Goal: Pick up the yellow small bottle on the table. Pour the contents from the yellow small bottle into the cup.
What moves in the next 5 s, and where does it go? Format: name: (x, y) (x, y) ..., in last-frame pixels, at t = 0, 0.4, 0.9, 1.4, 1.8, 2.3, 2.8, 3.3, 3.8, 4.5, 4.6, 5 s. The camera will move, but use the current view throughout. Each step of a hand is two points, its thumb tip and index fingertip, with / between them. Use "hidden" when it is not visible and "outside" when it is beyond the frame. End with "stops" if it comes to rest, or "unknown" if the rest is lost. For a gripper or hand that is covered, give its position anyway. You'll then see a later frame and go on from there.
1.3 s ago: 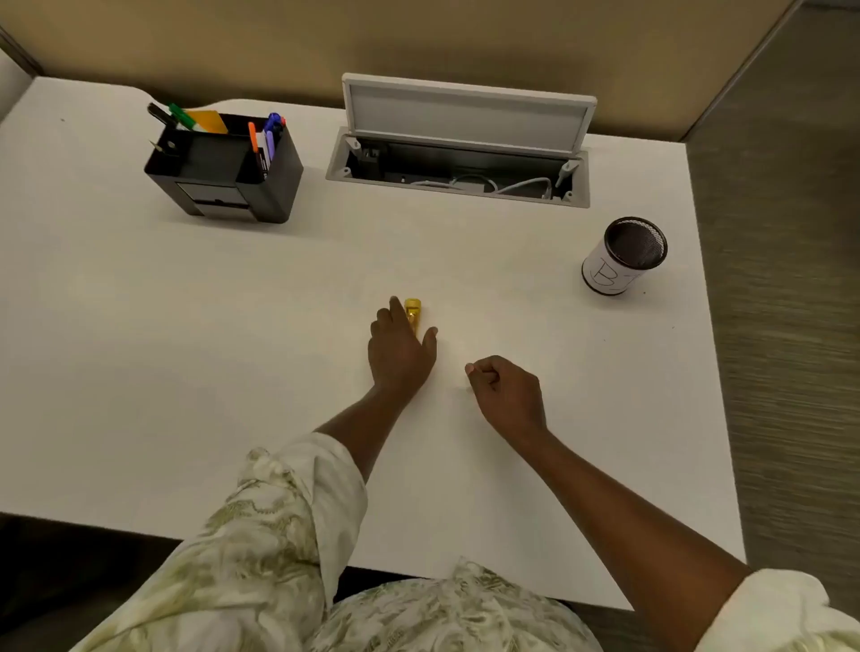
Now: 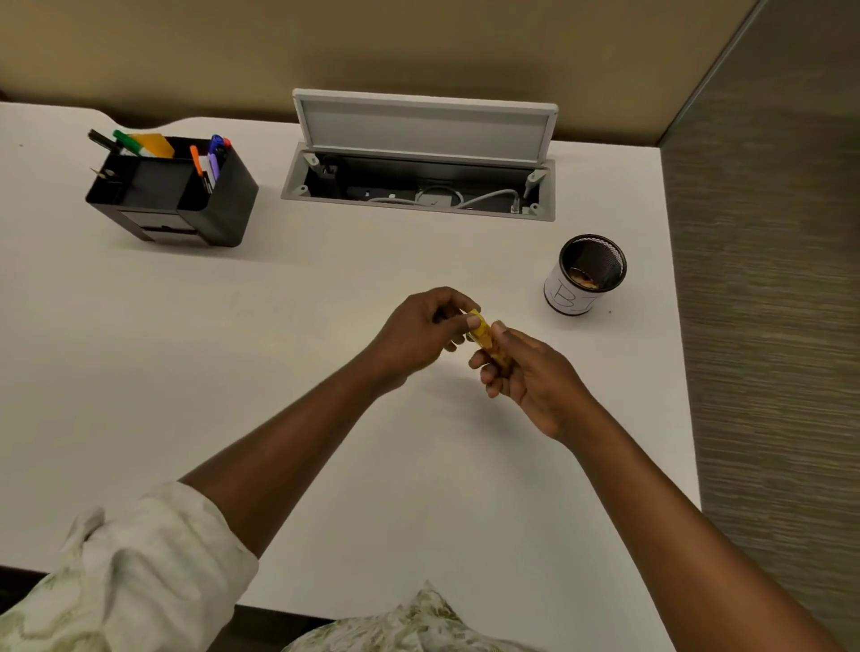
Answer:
small yellow bottle: (488, 341) (543, 300) (581, 281) (595, 271) (606, 260) (609, 251) (623, 251) (619, 245) (626, 250) (591, 278) (585, 282) (537, 304)
yellow bottle cap: (474, 317) (531, 291) (570, 274) (584, 266) (595, 255) (594, 243) (576, 246) (557, 260) (560, 266) (547, 267) (538, 272) (512, 304)
left hand: (475, 315)/(477, 315) (540, 271)/(533, 283) (578, 254)/(572, 265) (593, 246)/(585, 255) (600, 239)/(591, 246) (598, 227)/(588, 234) (575, 231)/(565, 238) (557, 245)/(548, 254) (559, 254)/(551, 262) (553, 266)/(551, 268) (544, 273)/(541, 276) (506, 294)/(507, 303)
right hand: (496, 324)/(471, 338) (557, 279)/(529, 305) (597, 264)/(569, 282) (609, 254)/(589, 272) (619, 248)/(607, 260) (625, 242)/(614, 254) (628, 247)/(637, 238) (615, 253)/(641, 234) (631, 248)/(645, 225) (622, 275)/(626, 271) (613, 280)/(618, 274) (563, 305)/(567, 288)

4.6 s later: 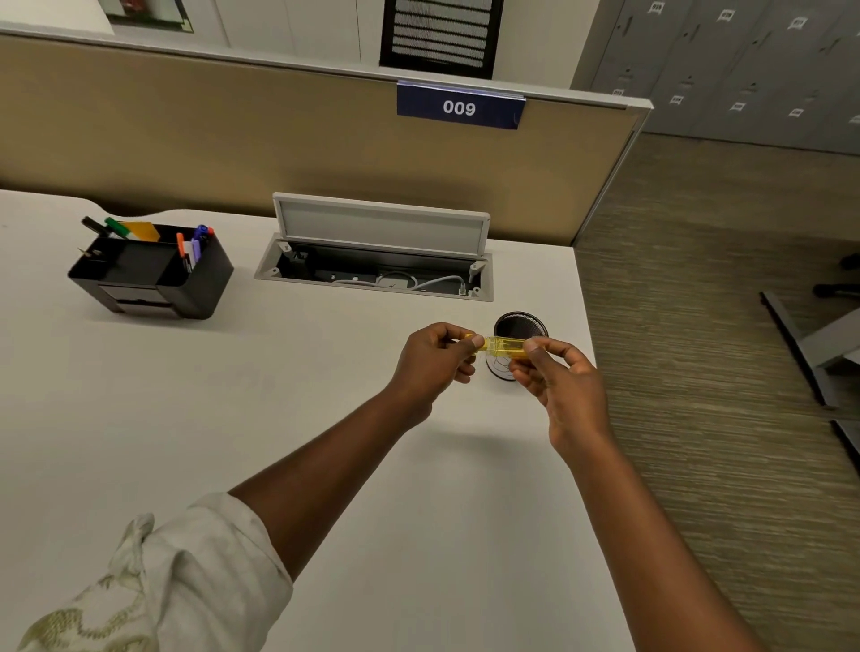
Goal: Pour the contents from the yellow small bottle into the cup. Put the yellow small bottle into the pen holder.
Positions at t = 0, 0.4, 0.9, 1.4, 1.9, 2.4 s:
small yellow bottle: (508, 347) (469, 365) (418, 384) (375, 396) (326, 391) (232, 351)
yellow bottle cap: (472, 339) (449, 366) (396, 382) (354, 387) (316, 370) (245, 341)
left hand: (474, 339)/(473, 342) (442, 355)/(445, 363) (389, 371)/(399, 374) (344, 385)/(354, 369) (321, 385)/(321, 352) (224, 360)/(224, 341)
right hand: (527, 344)/(532, 340) (488, 363)/(492, 350) (436, 394)/(438, 375) (391, 392)/(389, 417) (343, 397)/(315, 429) (254, 424)/(285, 404)

